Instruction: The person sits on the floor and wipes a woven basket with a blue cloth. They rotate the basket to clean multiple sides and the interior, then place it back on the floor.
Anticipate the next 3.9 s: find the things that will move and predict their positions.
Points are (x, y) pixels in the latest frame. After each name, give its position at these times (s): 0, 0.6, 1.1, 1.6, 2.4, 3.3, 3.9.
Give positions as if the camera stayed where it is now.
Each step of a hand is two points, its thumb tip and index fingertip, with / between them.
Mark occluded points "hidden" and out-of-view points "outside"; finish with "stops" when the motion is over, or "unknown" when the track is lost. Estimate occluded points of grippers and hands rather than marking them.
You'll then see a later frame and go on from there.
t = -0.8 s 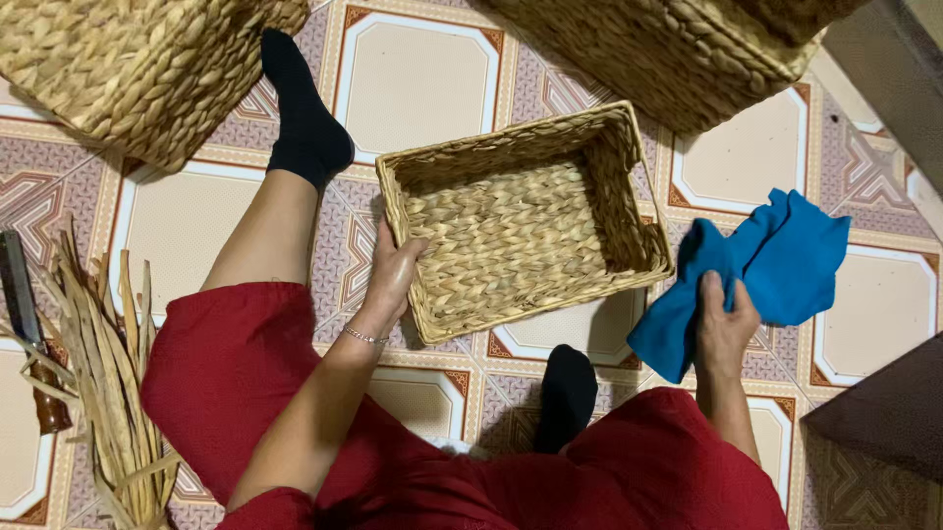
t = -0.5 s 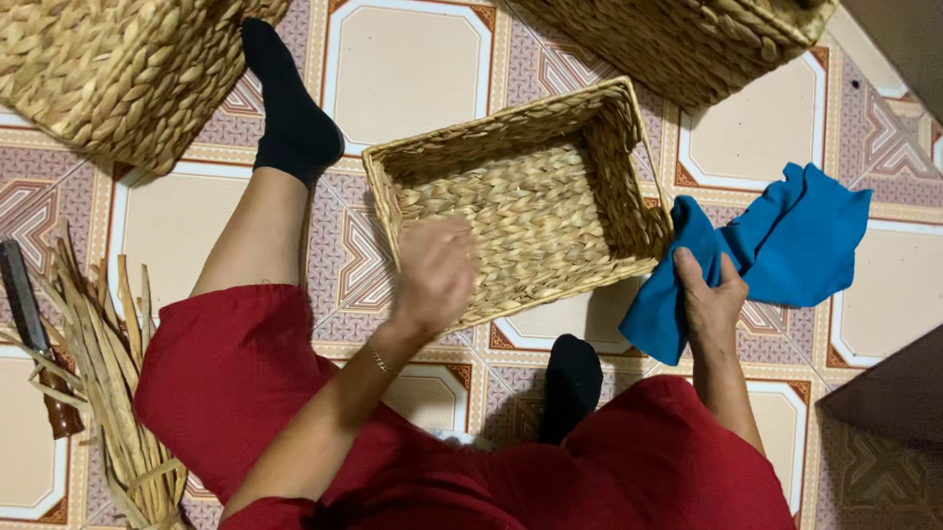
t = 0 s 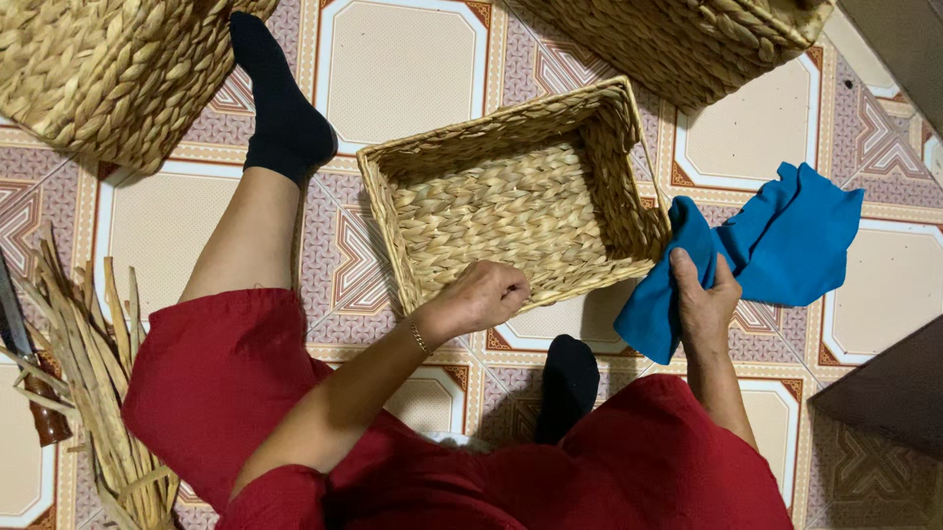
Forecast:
small rectangular woven basket: (511, 202) (511, 202) (511, 202) (509, 208) (495, 105) (479, 103) (478, 104)
blue wiping cloth: (667, 283) (670, 280) (664, 280) (659, 283) (618, 187) (506, 169) (566, 140)
left hand: (515, 292)/(518, 303) (515, 293)/(512, 304) (526, 300)/(516, 302) (386, 189)/(316, 140) (415, 213)/(322, 149) (398, 172)/(376, 102) (396, 166)/(372, 93)
right hand: (679, 253)/(684, 249) (681, 250)/(687, 248) (677, 249)/(681, 249) (674, 246)/(677, 243) (634, 154)/(637, 148) (509, 189)/(505, 174) (550, 151)/(566, 125)

